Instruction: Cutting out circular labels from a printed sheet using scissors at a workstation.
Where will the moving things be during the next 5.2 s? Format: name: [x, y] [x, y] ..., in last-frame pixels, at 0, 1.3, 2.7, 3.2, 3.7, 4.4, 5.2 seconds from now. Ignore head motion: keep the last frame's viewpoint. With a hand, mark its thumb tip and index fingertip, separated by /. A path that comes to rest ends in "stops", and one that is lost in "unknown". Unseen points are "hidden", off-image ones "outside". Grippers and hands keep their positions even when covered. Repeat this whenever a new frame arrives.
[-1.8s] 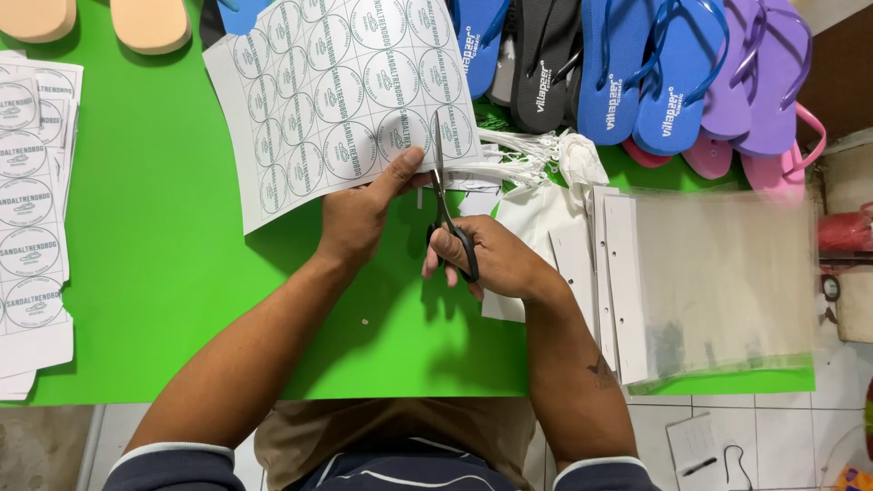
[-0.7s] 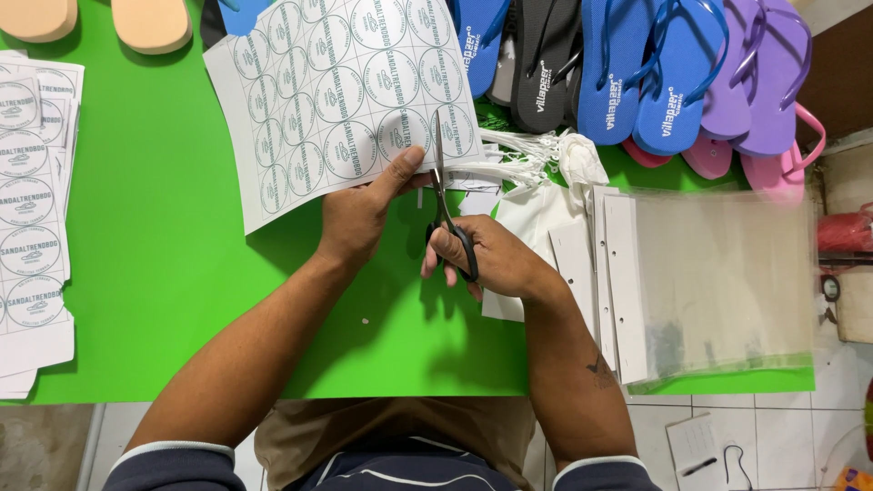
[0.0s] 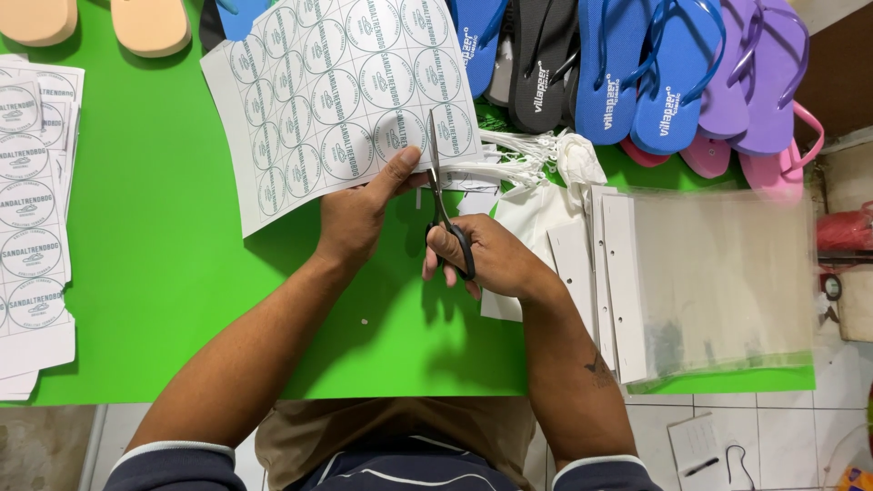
printed sheet of circular labels: [331, 104] [332, 102] [327, 103] [338, 108] [339, 108] [340, 109] [352, 116]
left hand: [421, 152]/[401, 124] [415, 148]/[392, 117] [405, 141]/[382, 117] [404, 149]/[376, 120] [406, 149]/[381, 120] [408, 150]/[378, 116] [428, 171]/[387, 127]
right hand: [422, 224]/[426, 268] [420, 229]/[436, 270] [421, 227]/[441, 271] [426, 221]/[441, 267] [426, 221]/[446, 267] [428, 220]/[447, 265] [433, 212]/[447, 258]

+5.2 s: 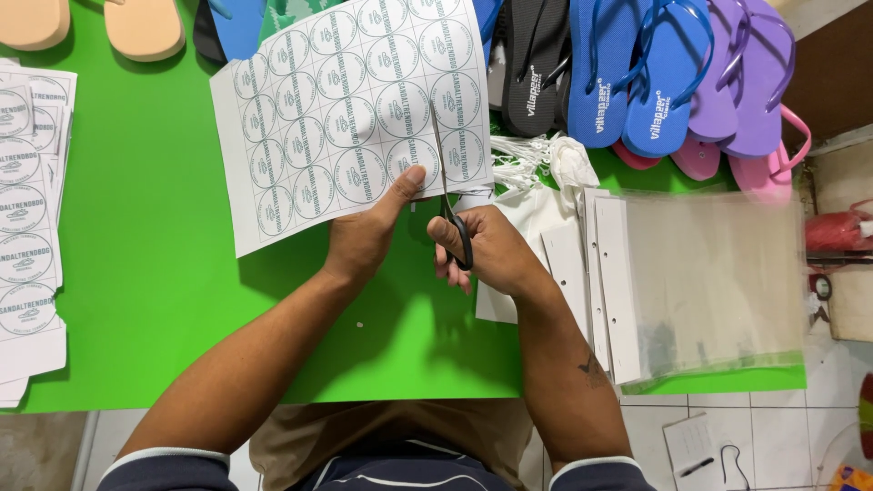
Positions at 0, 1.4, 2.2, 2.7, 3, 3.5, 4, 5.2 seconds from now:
black-handled scissors: [445, 191] [445, 191] [458, 188] [454, 187] [455, 188] [456, 187] [455, 186] [464, 182]
printed sheet of circular labels: [346, 121] [346, 122] [356, 147] [352, 145] [353, 146] [355, 145] [355, 146] [361, 159]
left hand: [422, 175]/[382, 132] [419, 173]/[382, 131] [432, 194]/[402, 161] [433, 193]/[403, 154] [435, 190]/[408, 158] [436, 189]/[412, 159] [435, 188]/[413, 157] [440, 209]/[411, 167]
right hand: [427, 216]/[441, 262] [426, 220]/[444, 263] [436, 209]/[444, 258] [437, 210]/[447, 258] [437, 209]/[448, 257] [436, 210]/[451, 256] [435, 211]/[452, 258] [443, 205]/[457, 250]

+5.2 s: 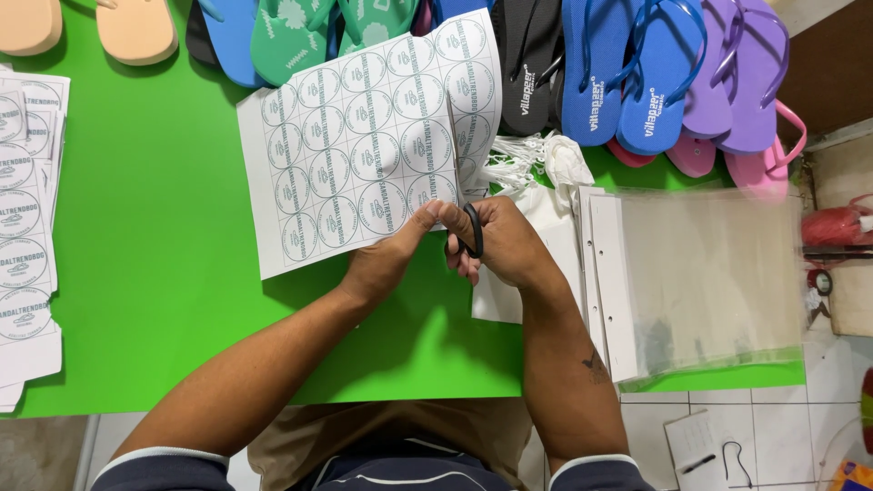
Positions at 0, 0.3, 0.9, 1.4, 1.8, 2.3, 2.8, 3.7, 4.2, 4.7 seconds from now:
black-handled scissors: [457, 180] [458, 180] [458, 177] [463, 177] [452, 186] [430, 209] [419, 219] [410, 228] stops
printed sheet of circular labels: [355, 158] [356, 158] [355, 156] [359, 152] [354, 151] [337, 155] [309, 183] [300, 203] stops
left hand: [434, 208]/[404, 166] [435, 206]/[409, 167] [438, 203]/[421, 191] [443, 228]/[443, 300] [507, 349]/[467, 351] [332, 52]/[313, 15] [338, 100]/[278, 105] [334, 164]/[329, 149] [340, 149]/[332, 141] [340, 149]/[334, 141]
right hand: [436, 203]/[451, 248] [435, 202]/[450, 249] [434, 204]/[452, 251] [443, 201]/[458, 249] [428, 216]/[452, 253] [417, 257]/[445, 273] [405, 266]/[431, 279] stops

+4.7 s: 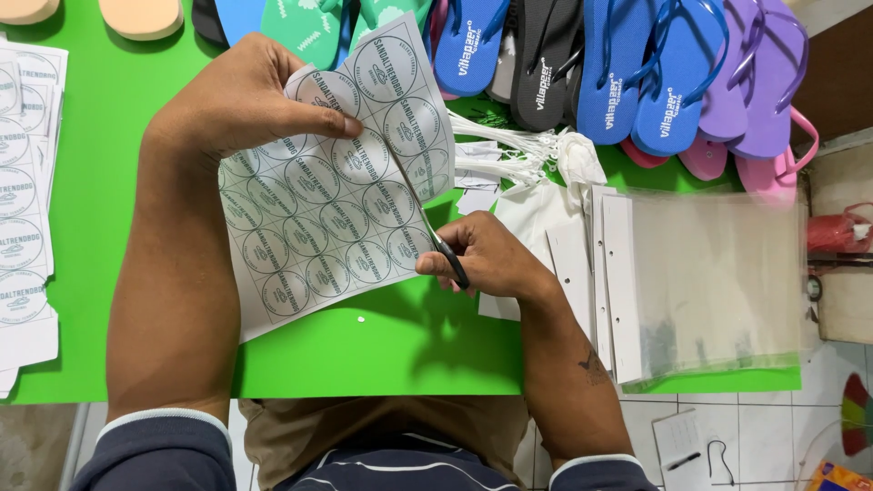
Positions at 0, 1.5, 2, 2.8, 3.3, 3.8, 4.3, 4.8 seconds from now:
printed sheet of circular labels: [314, 194] [321, 203] [321, 203] [329, 209] [328, 209] [335, 213] stops
left hand: [356, 138]/[349, 129] [368, 143]/[349, 146] [366, 137]/[335, 145] [379, 148]/[354, 154] [381, 146]/[352, 157] [389, 155]/[361, 162] stops
right hand: [413, 264]/[445, 282] [414, 264]/[454, 279] [415, 262]/[455, 277] [416, 261]/[461, 273] stops

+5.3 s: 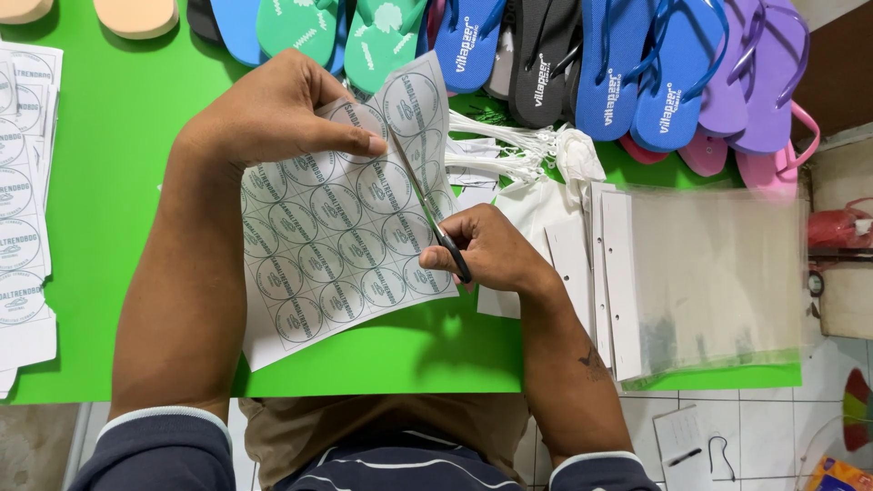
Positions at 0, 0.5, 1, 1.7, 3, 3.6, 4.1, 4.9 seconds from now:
black-handled scissors: [427, 210] [429, 209] [429, 208] [431, 207] [476, 156] [558, 144] [612, 152] [585, 177]
printed sheet of circular labels: [329, 214] [332, 226] [334, 226] [337, 232] [244, 222] stops
strip of four circular labels: hidden hidden hidden hidden [424, 197] [429, 200] [433, 98] [416, 164]
left hand: [385, 155]/[367, 161] [394, 166]/[381, 169] [394, 165]/[372, 172] [400, 168]/[378, 179] [286, 116]/[250, 91] [392, 145]/[368, 148] [384, 66]/[369, 66] [449, 123]/[446, 63]
right hand: [415, 259]/[456, 270] [415, 258]/[461, 267] [415, 256]/[457, 270] [417, 255]/[451, 271] [441, 187]/[450, 225] [492, 156]/[486, 175] [586, 155]/[540, 157] [482, 196]/[508, 158]

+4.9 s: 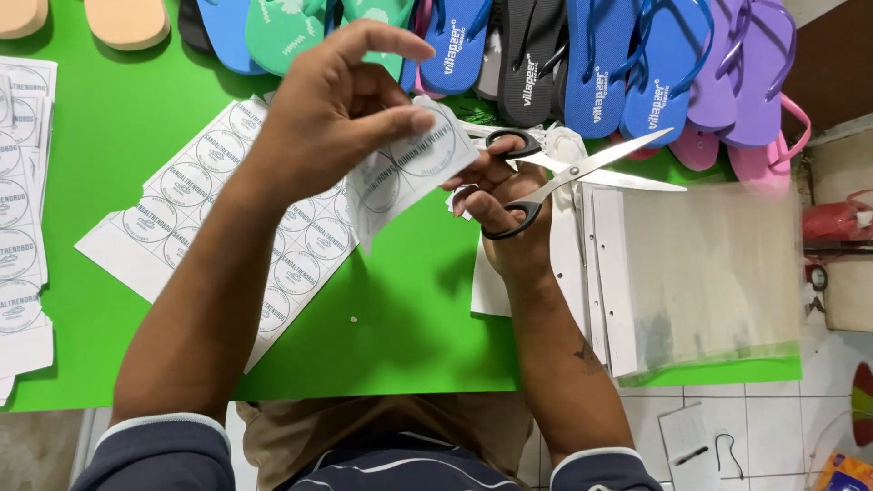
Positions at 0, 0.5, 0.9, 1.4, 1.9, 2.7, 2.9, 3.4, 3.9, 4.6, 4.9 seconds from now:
black-handled scissors: [570, 173] [575, 150] [575, 147] [603, 153] [565, 149] [556, 148] [501, 143] [428, 192] [428, 184] stops
printed sheet of circular labels: [235, 225] [235, 225] [226, 234] [214, 232] stops
strip of four circular labels: [400, 164] [412, 171] [415, 167] [449, 142] [394, 154] [361, 148] [327, 124] [314, 121] stops
left hand: [431, 123]/[425, 64] [267, 47]/[253, 79] [249, 93]/[208, 110] [474, 226]/[473, 218] [462, 166]/[446, 185] [456, 149]/[440, 171] [422, 127]/[413, 138] [405, 129]/[383, 103] [406, 131]/[379, 100] stops
right hand: [468, 195]/[495, 157] [475, 171]/[508, 153] [477, 167]/[508, 151] [509, 157]/[537, 150] [475, 162]/[512, 151] [475, 160]/[504, 150] [483, 163]/[447, 182] [413, 220]/[415, 253] [411, 217]/[418, 253] stops

